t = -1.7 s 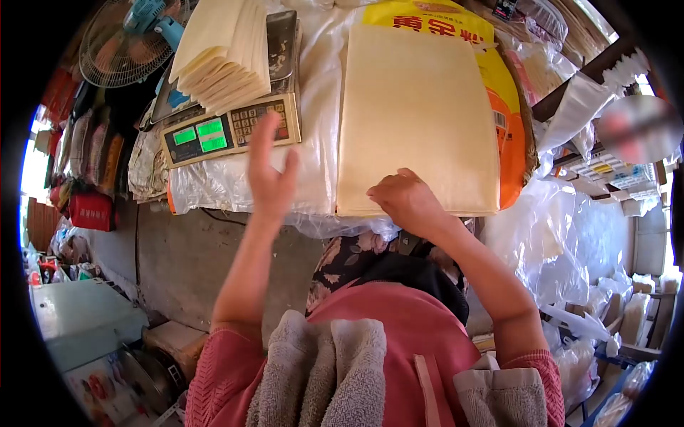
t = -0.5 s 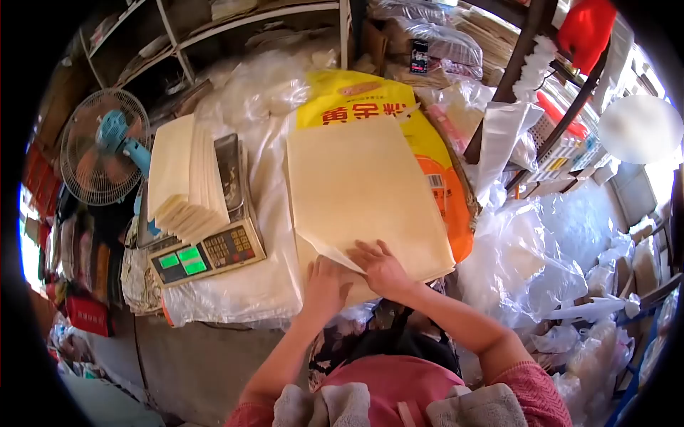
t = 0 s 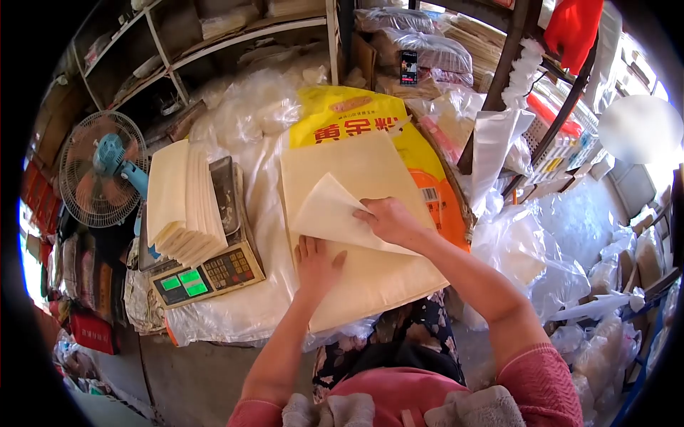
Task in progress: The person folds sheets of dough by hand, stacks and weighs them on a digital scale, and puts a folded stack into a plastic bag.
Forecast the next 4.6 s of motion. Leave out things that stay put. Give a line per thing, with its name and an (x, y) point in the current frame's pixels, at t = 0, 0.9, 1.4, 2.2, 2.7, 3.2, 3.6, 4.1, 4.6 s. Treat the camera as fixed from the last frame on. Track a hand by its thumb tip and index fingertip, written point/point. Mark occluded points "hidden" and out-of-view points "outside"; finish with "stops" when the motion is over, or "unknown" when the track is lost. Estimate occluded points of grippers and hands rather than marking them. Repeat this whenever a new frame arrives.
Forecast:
pale dough sheet: (353, 201) (350, 225) (349, 225) (354, 207) (358, 207) (354, 256) (353, 242) (357, 250) (354, 232)
left hand: (339, 253)/(321, 233) (328, 250)/(299, 229) (312, 288)/(313, 279) (344, 276)/(331, 251) (312, 274)/(316, 265) (318, 302)/(317, 279) (340, 278)/(325, 250) (312, 270)/(306, 255) (339, 240)/(321, 221)
right hand: (356, 214)/(361, 207) (405, 261)/(375, 259) (461, 273)/(463, 272) (418, 225)/(423, 201) (367, 263)/(357, 241) (401, 281)/(393, 272) (396, 253)/(407, 237) (406, 270)/(399, 240) (386, 227)/(384, 201)

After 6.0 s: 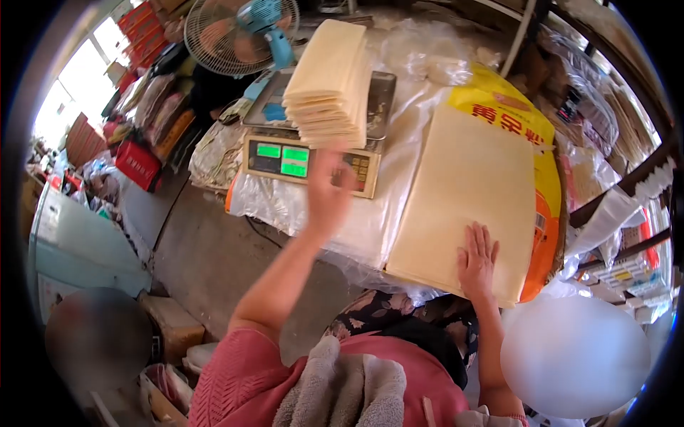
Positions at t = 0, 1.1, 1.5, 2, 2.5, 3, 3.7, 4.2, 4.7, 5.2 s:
pale dough sheet: (470, 203) (477, 213) (483, 211) (501, 184) (575, 106) (587, 167) (494, 219) (485, 208) (487, 190) (510, 190)
left hand: (351, 175)/(346, 147) (397, 275)/(399, 236) (415, 262)/(431, 250) (448, 239)/(451, 213) (456, 233)/(457, 197) (454, 234)/(450, 195) (417, 239)/(429, 241) (425, 191)/(420, 181) (444, 243)/(445, 213) (444, 206)/(448, 183)
right hand: (464, 251)/(470, 229) (418, 273)/(418, 271) (471, 251)/(471, 239) (516, 200)/(516, 190) (619, 114)/(616, 101) (623, 178)/(618, 159) (513, 317)/(507, 302) (533, 237)/(538, 224) (508, 238)/(518, 217) (486, 235)/(485, 211)

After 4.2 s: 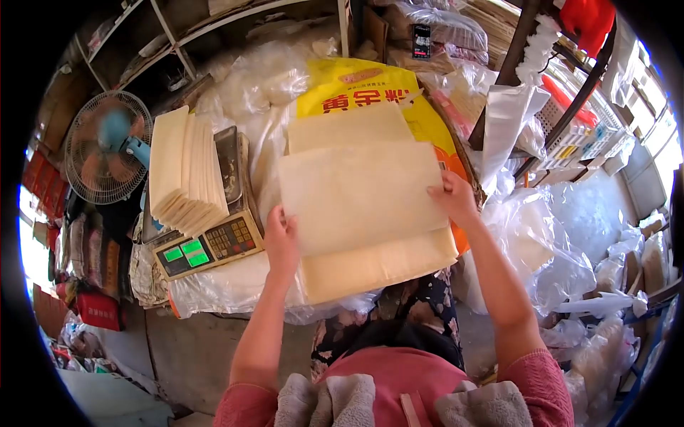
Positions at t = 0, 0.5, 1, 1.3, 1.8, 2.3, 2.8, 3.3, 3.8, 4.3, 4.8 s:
pale dough sheet: (168, 156) (168, 156) (168, 156) (168, 156) (168, 156) (168, 156) (168, 156) (168, 156) (168, 156) (183, 176) (219, 207)
pale dough sheet: (363, 197) (357, 179) (367, 171) (359, 215) (359, 208) (366, 194) (361, 200) (373, 205) (373, 210) (377, 217) (381, 187)
stack of folded dough sheets: (186, 173) (186, 173) (186, 173) (186, 173) (186, 173) (186, 173) (186, 173) (186, 173) (186, 173) (204, 195) (229, 213)
left hand: (297, 219)/(288, 212) (346, 250)/(331, 223) (309, 227)/(296, 208) (318, 250)/(302, 225) (353, 251)/(335, 219) (323, 225)/(313, 211) (342, 207)/(331, 187) (355, 237)/(344, 229) (174, 235)/(191, 225) (185, 241)/(197, 220) (226, 268)/(231, 245)
right hand: (430, 192)/(429, 176) (403, 209)/(402, 184) (367, 226)/(353, 206) (417, 254)/(402, 238) (401, 218)/(412, 194) (417, 216)/(423, 211) (389, 192)/(391, 165) (391, 221)/(404, 197) (393, 228)/(398, 207) (395, 229)/(399, 210) (405, 210)/(410, 185)

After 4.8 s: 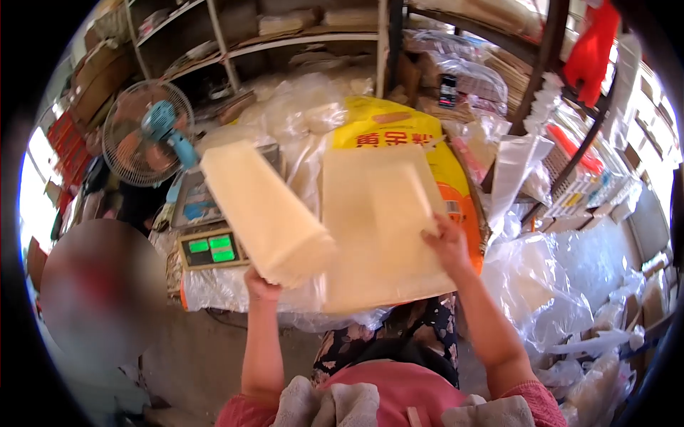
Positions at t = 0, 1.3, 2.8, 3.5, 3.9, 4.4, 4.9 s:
pale dough sheet: (404, 213) (415, 203) hidden hidden hidden hidden hidden
stack of folded dough sheets: (268, 216) (385, 208) (392, 193) (389, 201) stops
clear plastic bag: hidden hidden hidden (517, 176) (518, 184) (440, 274) (428, 280)
left hand: (257, 263)/(266, 243) (366, 195)/(376, 195) (366, 226)/(366, 221) (338, 260)/(337, 247) (385, 278)/(387, 265) (407, 283)/(404, 283) (392, 292)/(389, 290)
right hand: (423, 234)/(428, 214) (417, 191)/(405, 192) (383, 208)/(383, 189) (521, 181)/(527, 175) (493, 224)/(492, 224) (471, 279)/(474, 274) (447, 286)/(447, 281)

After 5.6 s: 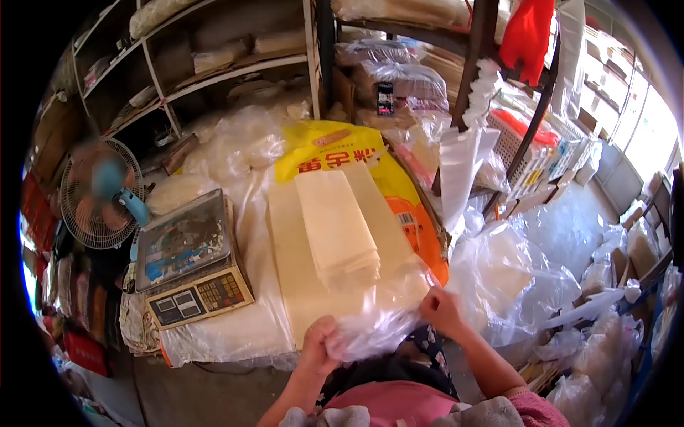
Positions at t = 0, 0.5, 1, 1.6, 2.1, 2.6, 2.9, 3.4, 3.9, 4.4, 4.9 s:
stack of folded dough sheets: (338, 227) (338, 227) (338, 227) (338, 227) (342, 238) (358, 247) (373, 255) (334, 236) (341, 224) (352, 226) (331, 208)
clear plastic bag: (379, 317) (390, 304) (335, 310) (356, 276) (378, 283) (406, 276) (413, 261) (326, 214) (333, 220) (334, 227) (324, 229)
left hand: (329, 320)/(325, 333) (319, 304)/(316, 321) (381, 351)/(374, 317) (312, 280)/(312, 280) (336, 287)/(341, 287) (330, 301)/(332, 299) (350, 249)/(338, 227) (297, 249)/(295, 250) (311, 253)/(310, 250) (304, 145)/(311, 127) (335, 290)/(338, 276)
right hand: (422, 305)/(430, 307) (461, 274)/(460, 262) (385, 357)/(391, 348) (379, 254)/(384, 253) (391, 268)/(384, 282) (398, 262)/(386, 261) (396, 252)/(381, 243) (368, 239)/(363, 238) (352, 249)/(352, 241) (372, 186)/(372, 174) (374, 301)/(371, 295)

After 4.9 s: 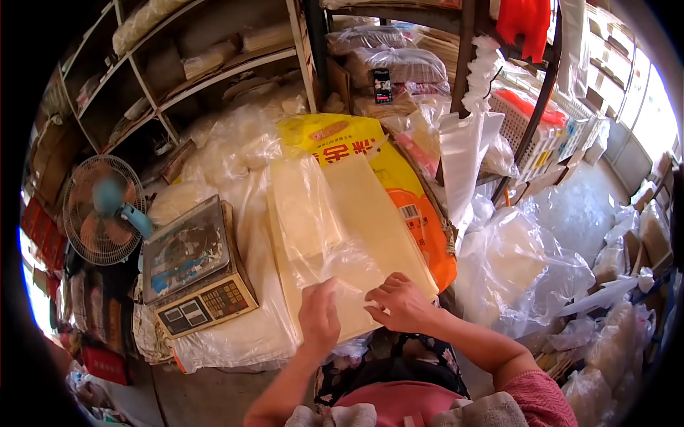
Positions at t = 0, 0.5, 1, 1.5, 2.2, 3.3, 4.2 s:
left hand: (333, 298)/(335, 283) (358, 315)/(357, 301) (343, 301)/(342, 304) (301, 301)/(302, 300) (338, 305)/(336, 298) (325, 304)/(319, 289) (329, 325)/(328, 312)
right hand: (374, 307)/(371, 300) (353, 320)/(334, 316) (352, 289)/(358, 285) (382, 273)/(386, 273) (346, 302)/(341, 295) (379, 253)/(374, 251) (448, 201)/(452, 203)

